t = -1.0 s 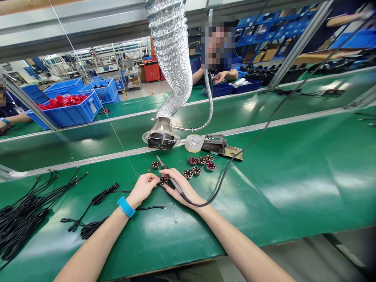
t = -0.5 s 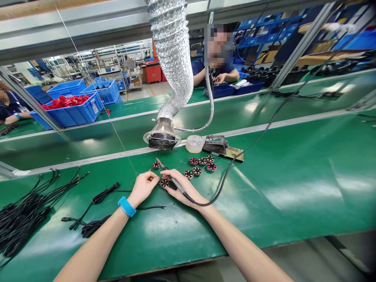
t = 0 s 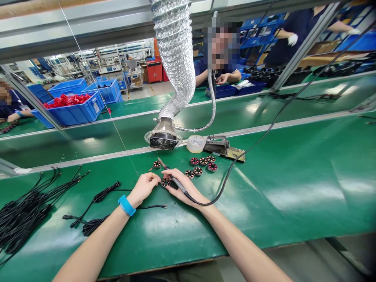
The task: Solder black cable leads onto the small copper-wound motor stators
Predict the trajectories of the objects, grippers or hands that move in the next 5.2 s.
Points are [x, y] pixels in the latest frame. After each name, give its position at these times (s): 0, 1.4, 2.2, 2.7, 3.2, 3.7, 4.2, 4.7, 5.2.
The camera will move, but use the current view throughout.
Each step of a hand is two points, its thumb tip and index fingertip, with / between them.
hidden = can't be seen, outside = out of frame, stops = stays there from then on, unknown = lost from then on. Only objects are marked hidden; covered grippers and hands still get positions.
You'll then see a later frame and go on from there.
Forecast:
soldering iron: [177, 183] [178, 181] [181, 180] [178, 184] [179, 179] [179, 191] [181, 182] [177, 187] [194, 178]
bundled black cable: [94, 226] [94, 226] [95, 226] [98, 225] [103, 222] stops
thin silver solder wire: [101, 96] [103, 102] [112, 96] [107, 104] [109, 102] [113, 99] [106, 104] stops
left hand: [160, 178]/[160, 182] [165, 179]/[161, 188] [164, 205]/[162, 206] [161, 182]/[161, 182] [165, 183]/[164, 184] [166, 189]/[167, 193] [167, 183]/[165, 189] [161, 181]/[160, 183] [157, 180]/[157, 182]
right hand: [168, 185]/[161, 173] [168, 183]/[163, 171] [170, 182]/[166, 169] [165, 184]/[161, 172] [166, 180]/[163, 170] [164, 185]/[161, 176] [166, 181]/[164, 172] [167, 180]/[162, 174] [176, 172]/[173, 175]

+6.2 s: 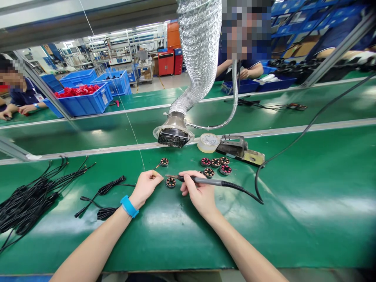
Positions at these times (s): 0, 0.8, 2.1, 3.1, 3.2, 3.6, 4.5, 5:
soldering iron: [203, 181] [201, 181] [181, 185] [180, 186] [185, 186] [207, 186] [203, 187] [207, 187]
thin silver solder wire: [117, 94] [119, 96] [121, 96] [117, 96] [117, 97] [119, 99] [120, 101] [121, 101]
right hand: [184, 173]/[179, 176] [181, 175]/[177, 178] [171, 179]/[165, 168] [172, 179]/[165, 169] [175, 177]/[168, 169] [188, 179]/[182, 184] [184, 180]/[179, 186] [187, 179]/[182, 184]

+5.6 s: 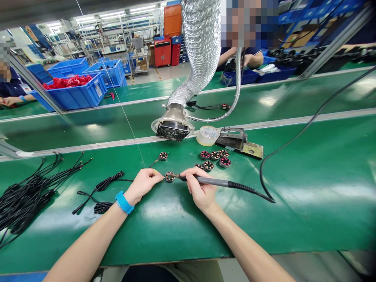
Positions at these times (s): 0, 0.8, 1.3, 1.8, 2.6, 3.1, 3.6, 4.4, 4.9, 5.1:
soldering iron: [206, 180] [178, 185] [178, 185] [177, 189] [182, 182] [203, 186] [203, 189] [207, 186] stops
right hand: [186, 172]/[181, 177] [169, 177]/[159, 169] [170, 179]/[161, 171] [170, 183]/[158, 173] [172, 177]/[164, 167] [187, 175]/[181, 179] [187, 178]/[181, 185] [189, 174]/[183, 180] [188, 176]/[182, 184] [189, 176]/[182, 184]

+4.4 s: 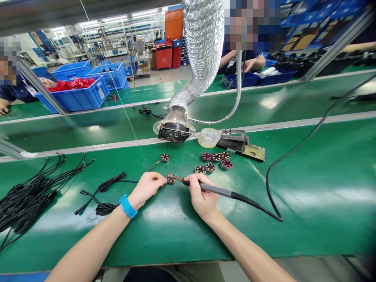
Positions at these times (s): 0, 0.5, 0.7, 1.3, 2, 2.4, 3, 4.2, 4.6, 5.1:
soldering iron: [209, 188] [208, 188] [208, 188] [208, 185] [181, 182] [182, 181] [182, 180] [178, 177] [184, 179] [214, 177]
thin silver solder wire: [118, 93] [119, 94] [119, 94] [118, 93] [115, 88] [107, 83] [107, 81] [108, 93] [110, 99] [120, 73]
left hand: [168, 181]/[166, 184] [168, 180]/[167, 184] [168, 180]/[167, 184] [169, 180]/[167, 184] [168, 179]/[165, 183] [166, 176]/[163, 180] [165, 176]/[160, 180] [172, 175]/[163, 182] [170, 173]/[164, 181] [173, 167]/[171, 167]
right hand: [191, 176]/[185, 181] [191, 178]/[184, 185] [191, 177]/[184, 185] [191, 174]/[184, 178] [173, 182]/[166, 165] [174, 180]/[168, 164] [172, 180]/[168, 164] [173, 177]/[165, 165] [177, 174]/[170, 164] [207, 161]/[204, 152]

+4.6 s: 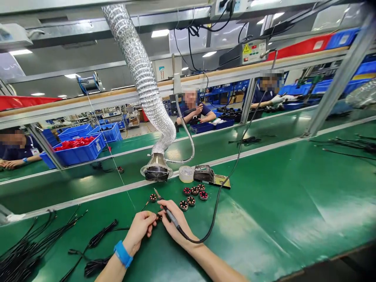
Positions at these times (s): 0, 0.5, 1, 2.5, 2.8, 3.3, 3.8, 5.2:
soldering iron: [171, 217] [189, 209] [189, 206] [180, 207] [180, 213] [180, 216] [177, 213] [195, 187]
copper-wound motor stator: [159, 218] [162, 214] [157, 203] [140, 165] [130, 174] stops
bundled black cable: [95, 267] hidden hidden [130, 194] [119, 208] [106, 222] hidden [79, 176]
bundled black cable: [102, 234] [102, 234] [102, 234] [123, 202] [129, 200] [122, 198] hidden [77, 173]
thin silver solder wire: [112, 157] [119, 142] [137, 169] [122, 160] [107, 171] [107, 184] hidden [126, 181]
left hand: [159, 212]/[156, 222] [160, 206]/[160, 207] [158, 209]/[157, 202] [138, 167]/[136, 162] [124, 179]/[121, 186] [127, 207]/[124, 202] [100, 167]/[98, 161] [140, 191]/[141, 191]
right hand: [165, 213]/[158, 203] [182, 196]/[178, 188] [183, 195]/[179, 188] [179, 198]/[172, 190] [176, 202]/[169, 194] [174, 205]/[169, 198] [173, 205]/[168, 197] [188, 183]/[188, 173]

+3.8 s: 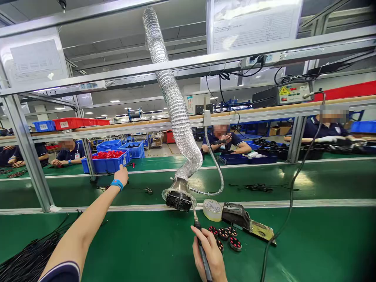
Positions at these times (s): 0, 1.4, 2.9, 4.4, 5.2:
soldering iron: [201, 249] [224, 225] [234, 225] [227, 230] [227, 228]
left hand: [129, 177]/[127, 172] [159, 212]/[160, 213] [160, 210]/[160, 214] [162, 217]/[162, 221] [158, 207]/[158, 209]
right hand: [197, 238]/[192, 227] [217, 218]/[216, 206] [228, 214]/[227, 206] [218, 220]/[216, 212] [221, 217]/[218, 209]

